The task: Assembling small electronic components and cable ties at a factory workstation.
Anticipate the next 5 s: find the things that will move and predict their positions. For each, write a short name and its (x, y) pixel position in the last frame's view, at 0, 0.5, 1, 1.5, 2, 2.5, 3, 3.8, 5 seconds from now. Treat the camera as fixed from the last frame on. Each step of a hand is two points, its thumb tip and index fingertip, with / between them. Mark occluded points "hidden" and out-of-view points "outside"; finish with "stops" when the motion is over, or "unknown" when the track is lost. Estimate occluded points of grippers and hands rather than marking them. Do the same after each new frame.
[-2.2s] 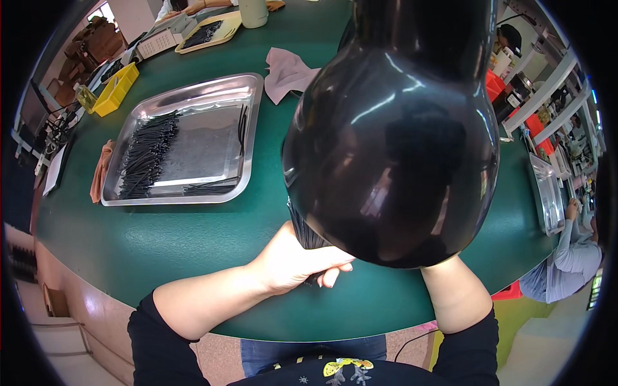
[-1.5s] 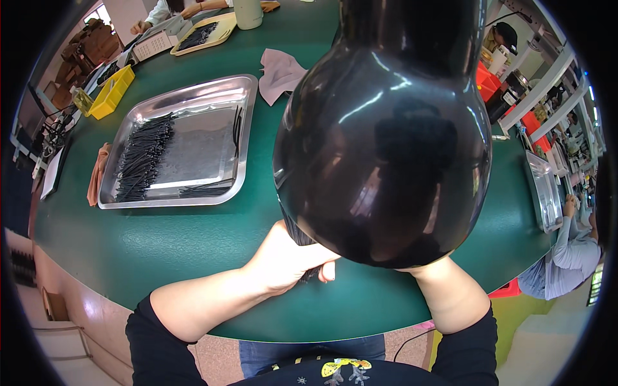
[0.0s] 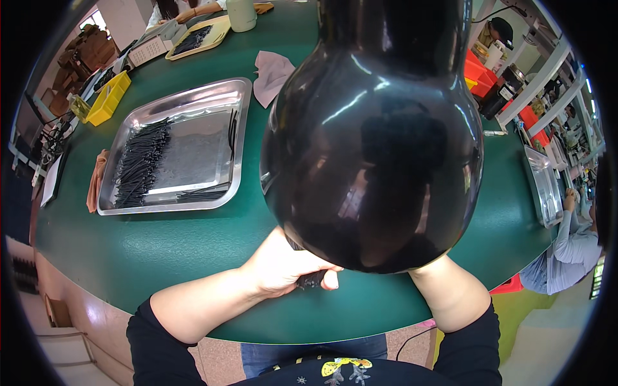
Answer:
left hand: (334, 258)/(342, 256) (332, 255)/(340, 254) (340, 263)/(348, 264) (336, 260)/(339, 257) (334, 266)/(341, 268) (334, 263)/(338, 262) (325, 260)/(331, 262) (325, 259)/(333, 259) (327, 249)/(333, 254)

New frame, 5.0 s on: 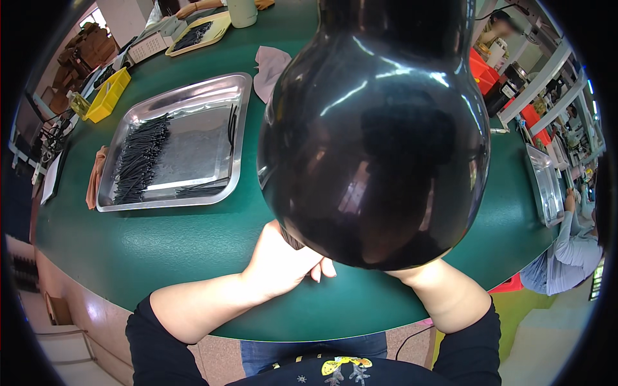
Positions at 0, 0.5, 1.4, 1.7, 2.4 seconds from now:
right hand: (349, 244)/(372, 165) (370, 216)/(371, 154) (356, 233)/(352, 172) (353, 242)/(350, 169) unknown

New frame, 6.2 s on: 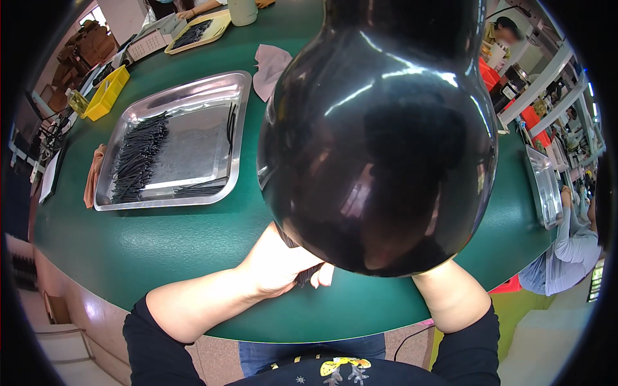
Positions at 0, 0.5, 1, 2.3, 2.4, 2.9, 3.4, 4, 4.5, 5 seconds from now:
bundle of thin black cable ties: (291, 241) (305, 278) (305, 273) (303, 271) (304, 269) (312, 276) stops
left hand: (334, 251)/(335, 252) (329, 254)/(337, 251) (326, 251)/(331, 248) (315, 252)/(324, 251) (319, 250)/(327, 251) (333, 250)/(335, 259) (328, 248)/(331, 253) stops

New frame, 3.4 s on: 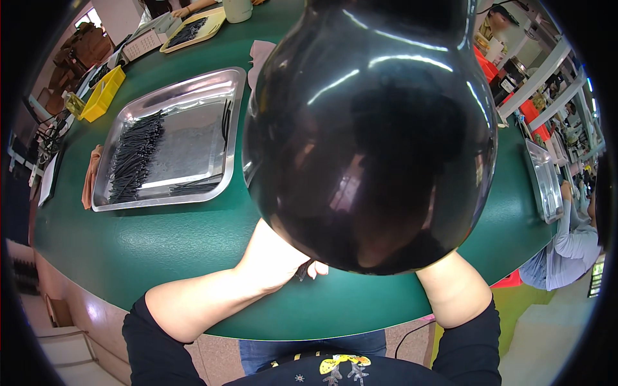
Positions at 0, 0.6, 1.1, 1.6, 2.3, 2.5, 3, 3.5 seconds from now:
left hand: (326, 243)/(328, 249) (327, 249)/(332, 255) (325, 249)/(327, 249) (325, 248)/(328, 254) (332, 244)/(333, 249) (327, 242)/(330, 243) (326, 246)/(331, 234) (331, 253)/(334, 249)
right hand: (354, 226)/(361, 152) (391, 240)/(375, 169) (360, 217)/(373, 146) (342, 256)/(367, 155) (352, 232)/(355, 186) (348, 226)/(360, 166) (375, 221)/(368, 161) (379, 220)/(366, 161)

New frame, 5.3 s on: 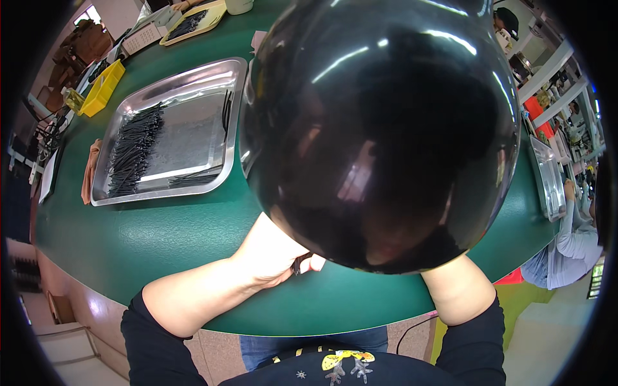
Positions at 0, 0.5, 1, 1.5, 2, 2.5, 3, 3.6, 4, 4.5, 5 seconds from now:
bundle of thin black cable ties: (297, 264) (299, 263) (302, 262) (304, 259) (306, 263) (306, 261) (289, 227) (298, 260) stops
left hand: (322, 238)/(329, 233) (326, 239)/(332, 233) (324, 239)/(334, 219) (317, 229)/(327, 208) (329, 240)/(341, 208) (323, 239)/(331, 213) (319, 228)/(321, 202) (313, 241)/(318, 212) (313, 241)/(311, 204) (314, 244)/(310, 199) (323, 233)/(328, 216)

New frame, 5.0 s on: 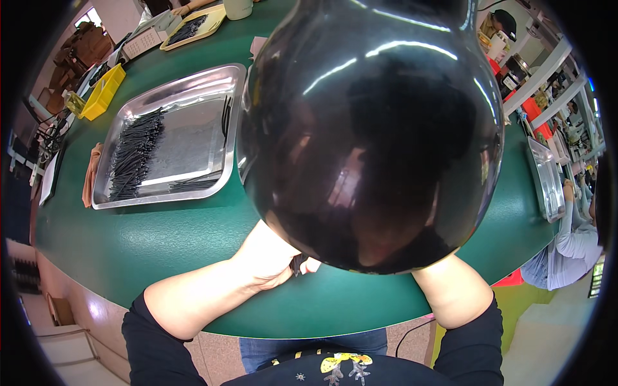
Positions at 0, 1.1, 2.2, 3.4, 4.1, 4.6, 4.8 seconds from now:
bundle of thin black cable ties: (298, 262) (305, 268) (292, 237) (305, 266) (300, 254) (283, 239) (260, 294)
left hand: (321, 237)/(326, 220) (325, 247)/(329, 254) (324, 246)/(328, 254) (326, 243)/(332, 237) (329, 245)/(335, 246) (324, 240)/(332, 237) (340, 308)/(336, 317)
right hand: (345, 253)/(345, 161) (348, 220)/(352, 161) (364, 231)/(355, 176) unknown

